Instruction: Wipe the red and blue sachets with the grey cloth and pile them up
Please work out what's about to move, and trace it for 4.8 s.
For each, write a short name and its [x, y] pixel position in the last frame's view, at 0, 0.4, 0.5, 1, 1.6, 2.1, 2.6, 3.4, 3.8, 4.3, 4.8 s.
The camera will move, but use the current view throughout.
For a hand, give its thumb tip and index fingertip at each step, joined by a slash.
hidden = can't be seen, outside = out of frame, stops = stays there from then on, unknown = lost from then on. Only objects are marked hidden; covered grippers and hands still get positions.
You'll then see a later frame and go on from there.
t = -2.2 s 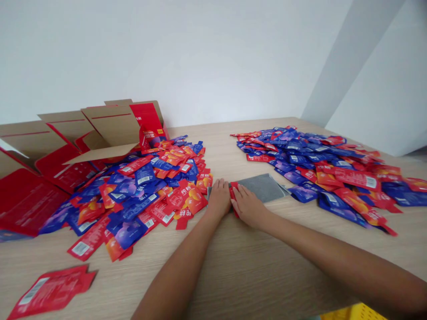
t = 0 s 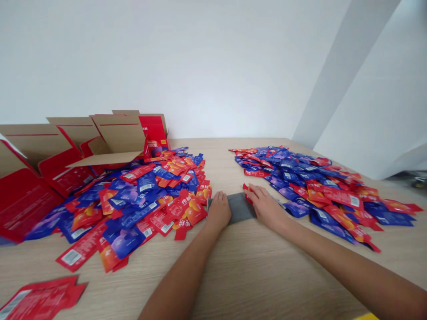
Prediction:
red sachet: [250, 193] [236, 200] [235, 196] [229, 185] hidden hidden hidden hidden hidden hidden hidden
blue sachet: hidden hidden hidden hidden hidden [274, 183] [236, 206] [246, 196] [238, 204] [253, 199] [248, 191]
right hand: [253, 203]/[243, 190] [240, 212]/[235, 201] [239, 207]/[233, 196] [227, 182]/[223, 177] [216, 185]/[210, 180] [278, 181]/[275, 181] [240, 207]/[235, 199] [254, 204]/[241, 197] [242, 209]/[232, 201] [253, 204]/[249, 195] [252, 198]/[245, 191]

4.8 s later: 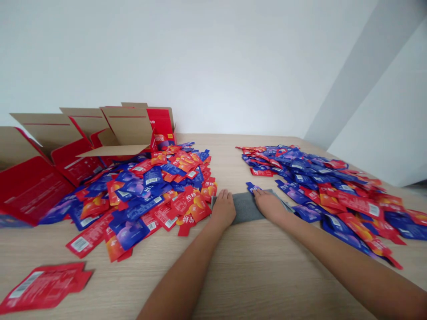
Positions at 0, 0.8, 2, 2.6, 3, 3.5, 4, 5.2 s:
blue sachet: [254, 191] [255, 192] [177, 190] stops
blue sachet: hidden hidden hidden [288, 182] [242, 205] [241, 203] [265, 196] [261, 201]
right hand: [259, 198]/[251, 191] [251, 204]/[248, 196] [221, 175]/[218, 170] [292, 187]/[290, 176] [247, 206]/[242, 195] [240, 210]/[236, 198] [264, 204]/[258, 187] [265, 207]/[257, 193]

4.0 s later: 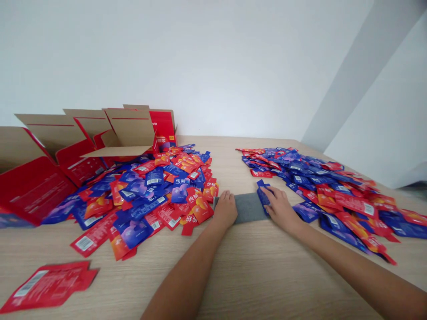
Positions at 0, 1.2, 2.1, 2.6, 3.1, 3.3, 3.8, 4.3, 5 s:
blue sachet: [265, 196] [261, 201] [250, 186] hidden hidden hidden hidden hidden hidden
blue sachet: [307, 212] [307, 212] [307, 212] [307, 212] [302, 212] [299, 206] [251, 205] [251, 201] [243, 204]
right hand: [264, 203]/[258, 188] [265, 207]/[257, 193] [253, 184]/[247, 173] [205, 179]/[202, 169] [303, 216]/[288, 204] [304, 210]/[292, 201] [260, 207]/[244, 208] [247, 210]/[240, 201] [245, 206]/[238, 195]

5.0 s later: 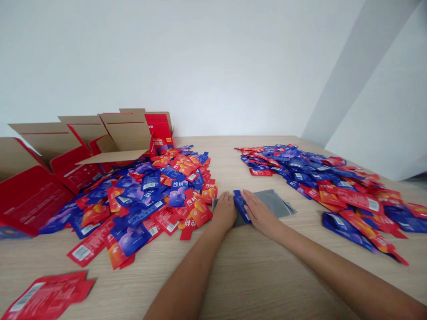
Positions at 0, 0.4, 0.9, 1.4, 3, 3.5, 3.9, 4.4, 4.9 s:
blue sachet: [242, 206] [256, 203] [249, 206] [254, 204] hidden hidden hidden hidden hidden
blue sachet: hidden hidden hidden hidden hidden hidden hidden [297, 177] [247, 204]
left hand: [232, 204]/[233, 196] [233, 203]/[232, 196] [232, 204]/[233, 196] [231, 205]/[232, 196] [239, 197]/[237, 190] [227, 204]/[230, 193] stops
right hand: [245, 207]/[238, 195] [257, 205]/[251, 195] [250, 211]/[245, 201] [262, 205]/[250, 193] [208, 197]/[203, 190] [298, 189]/[295, 180] [296, 178]/[294, 173] [303, 175]/[295, 168] [260, 226]/[243, 210]

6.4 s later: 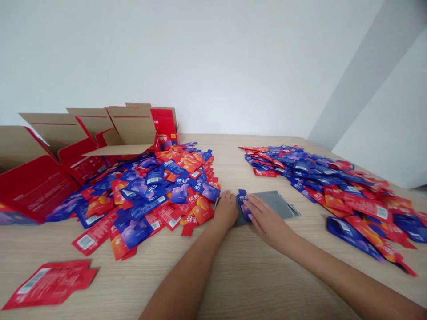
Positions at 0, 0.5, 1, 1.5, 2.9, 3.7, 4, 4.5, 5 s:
blue sachet: [245, 205] [249, 196] [264, 206] [248, 206] hidden hidden hidden hidden hidden
blue sachet: hidden hidden hidden hidden hidden [300, 212] [309, 196] [258, 206] [244, 208]
right hand: [252, 217]/[241, 204] [248, 209]/[243, 199] [275, 224]/[263, 221] [254, 219]/[246, 209] [293, 200]/[289, 191] [293, 213]/[287, 199] [304, 194]/[297, 185] [269, 210]/[250, 203] [247, 218]/[239, 208]

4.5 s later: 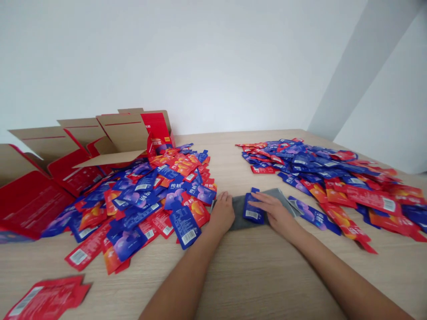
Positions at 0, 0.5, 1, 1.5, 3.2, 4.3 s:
blue sachet: [254, 207] [240, 210] [253, 204] [241, 207] [194, 178] hidden
blue sachet: [312, 215] [312, 215] [312, 215] [312, 215] hidden [246, 206]
left hand: [229, 205]/[231, 196] [229, 204]/[231, 196] [229, 205]/[231, 196] [228, 205]/[231, 196] [197, 172]/[199, 172] [241, 221]/[239, 205]
right hand: [266, 210]/[247, 204] [244, 220]/[235, 210] [258, 210]/[252, 198] [245, 221]/[237, 208] unknown

